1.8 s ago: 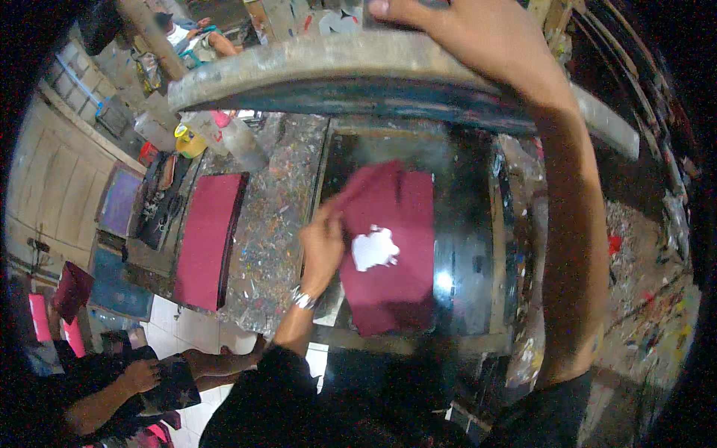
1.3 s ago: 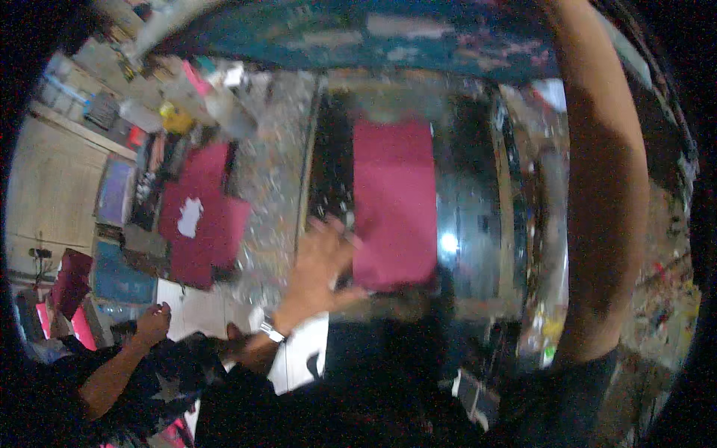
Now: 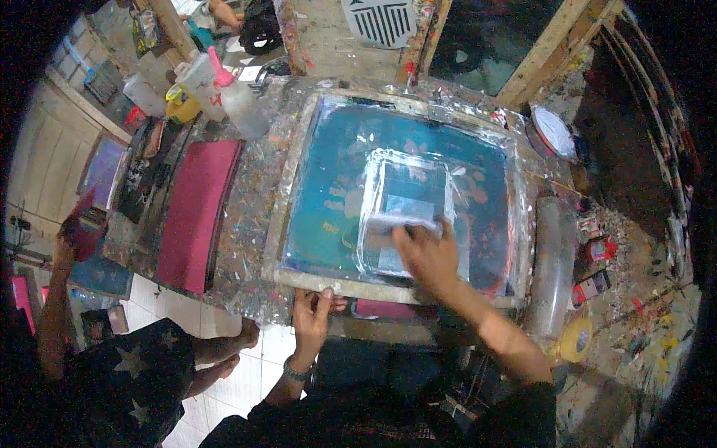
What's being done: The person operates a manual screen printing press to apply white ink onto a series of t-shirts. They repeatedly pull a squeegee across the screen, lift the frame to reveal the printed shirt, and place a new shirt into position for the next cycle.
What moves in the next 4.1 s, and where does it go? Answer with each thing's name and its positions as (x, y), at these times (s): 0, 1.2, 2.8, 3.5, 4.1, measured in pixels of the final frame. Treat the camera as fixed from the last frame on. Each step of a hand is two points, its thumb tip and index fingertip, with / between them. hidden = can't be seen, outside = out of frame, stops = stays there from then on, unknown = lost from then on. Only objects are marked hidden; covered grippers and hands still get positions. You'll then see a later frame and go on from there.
wooden screen printing frame with blue mesh: (401, 196) (455, 99) (390, 125) (397, 197) (406, 198)
small wooden squeegee: (403, 227) (467, 31) (485, 86) (409, 180) (401, 268)
left hand: (327, 288)/(322, 283) (392, 163)/(383, 128) (385, 268)/(352, 207) (325, 287)/(323, 282) (319, 283)/(318, 283)
right hand: (398, 244)/(398, 231) (446, 35)/(506, 54) (482, 96)/(518, 62) (416, 194)/(418, 178) (402, 281)/(412, 262)

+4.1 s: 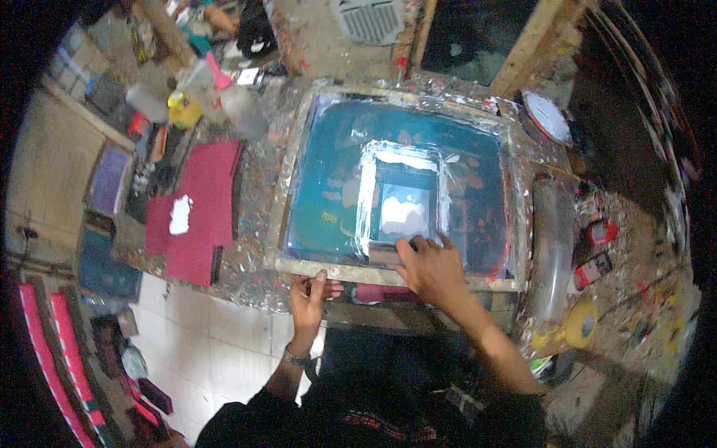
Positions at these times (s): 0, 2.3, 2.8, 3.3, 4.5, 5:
wooden screen printing frame with blue mesh: (400, 188) hidden hidden (422, 57) (399, 184) (392, 185)
small wooden squeegee: (398, 254) hidden hidden hidden (398, 229) (404, 167)
maroon fabric piece: hidden (405, 225) (394, 227) (404, 225) (390, 296) (390, 296)
left hand: (320, 274)/(320, 274) (342, 186)/(338, 166) (395, 145)/(394, 138) (391, 192)/(389, 160) (316, 260)/(308, 250) (320, 277)/(315, 279)

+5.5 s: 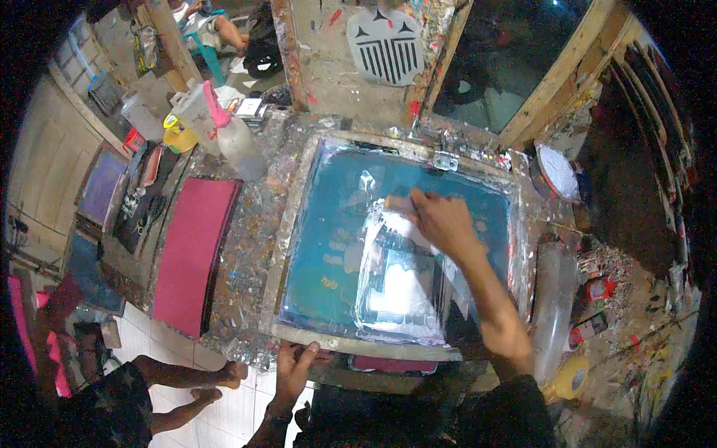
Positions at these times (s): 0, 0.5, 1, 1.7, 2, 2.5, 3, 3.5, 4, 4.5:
wooden screen printing frame with blue mesh: (400, 244) (406, 249) (449, 155) (426, 107) (448, 108) (440, 162) (395, 249) (398, 248) (390, 249) (415, 262)
small wooden squeegee: (412, 206) (400, 329) (480, 76) (488, 87) (492, 92) (497, 100) (395, 321) (409, 251) (404, 240) (401, 327)
maroon fabric piece: (392, 365) (392, 365) (392, 365) (154, 267) (145, 260) stops
left hand: (311, 345)/(301, 334) (301, 335)/(296, 334) (376, 232)/(370, 199) (184, 294)/(148, 283) (380, 366)/(389, 329) (379, 349)/(365, 303) (318, 337)/(315, 335) (316, 346)/(312, 340) (318, 342)/(317, 338) (297, 340)/(300, 335)
right hand: (408, 219)/(415, 206) (395, 336)/(413, 322) (465, 89)/(515, 79) outside/(511, 3) outside (469, 107)/(520, 101) (399, 332)/(406, 314) (407, 271)/(411, 253) (401, 255)/(409, 242) (394, 337)/(423, 319)

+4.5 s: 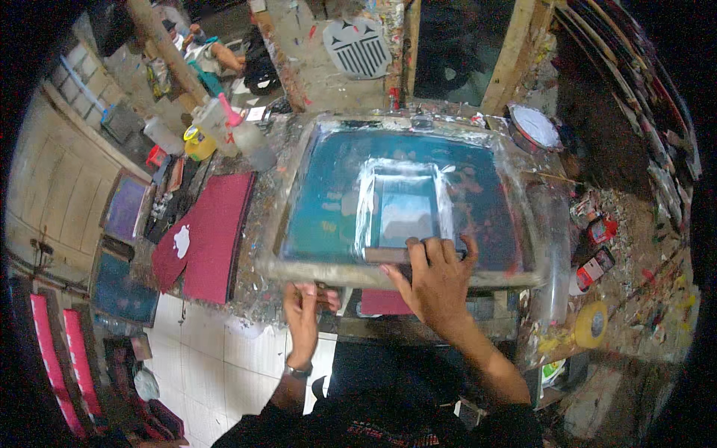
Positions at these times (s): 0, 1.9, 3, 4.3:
wooden screen printing frame with blue mesh: (401, 202) (396, 77) (418, 107) (400, 205)
small wooden squeegee: (394, 255) hidden hidden (408, 174)
maroon fabric piece: hidden (397, 247) (401, 237) (181, 236)
left hand: (309, 282)/(313, 282) (391, 320)/(396, 288) (391, 311)/(395, 282) (337, 298)/(335, 297)
right hand: (390, 267)/(412, 247) outside (380, 13)/(439, 27) (401, 189)/(407, 171)

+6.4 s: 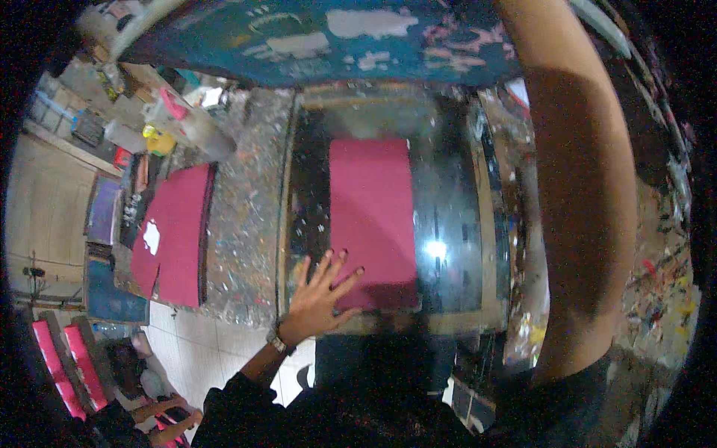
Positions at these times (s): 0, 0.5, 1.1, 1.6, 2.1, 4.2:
wooden screen printing frame with blue mesh: (342, 39) (328, 99) (368, 184) (359, 186) (368, 185) (339, 41)
small wooden squeegee: hidden (327, 33) (372, 162) (368, 197) (373, 264) hidden
left hand: (359, 310)/(361, 270) (352, 298)/(326, 245) (300, 283)/(304, 283) (296, 288)/(299, 292) (297, 282)/(304, 284) (360, 310)/(363, 273)
right hand: outside (293, 56)/(364, 12) (364, 178)/(370, 151) (374, 206)/(382, 189) (371, 273)/(377, 258) outside

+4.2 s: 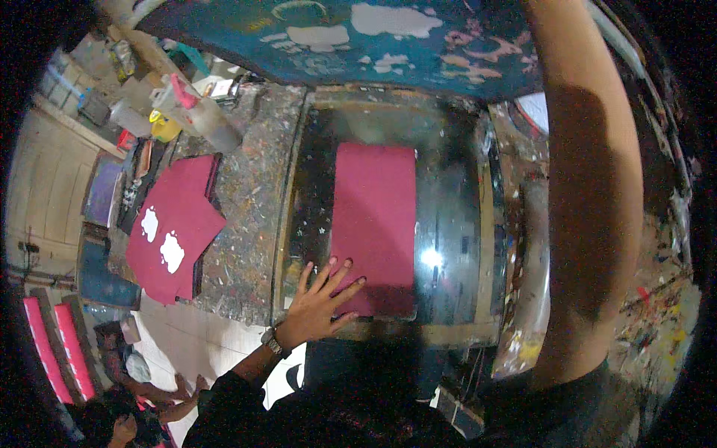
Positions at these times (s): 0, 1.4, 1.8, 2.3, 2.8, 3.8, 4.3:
wooden screen printing frame with blue mesh: (364, 45) (361, 193) (365, 196) (372, 196) (373, 191) (403, 43) (373, 46)
small wooden squeegee: hidden (383, 238) (377, 276) (375, 268) (372, 220) outside hidden
maroon fabric piece: (374, 230) (356, 306) (356, 306) (356, 306) (356, 306) (373, 223) (149, 260)
left hand: (356, 314)/(363, 278) (303, 289)/(304, 289) (304, 289)/(304, 285) (301, 286)/(305, 288) (300, 283)/(303, 288) (341, 177)/(337, 158) (139, 285)/(129, 289)
right hand: outside (390, 243)/(398, 224) (386, 272)/(389, 259) (379, 266)/(384, 252) (370, 224)/(377, 214) outside outside

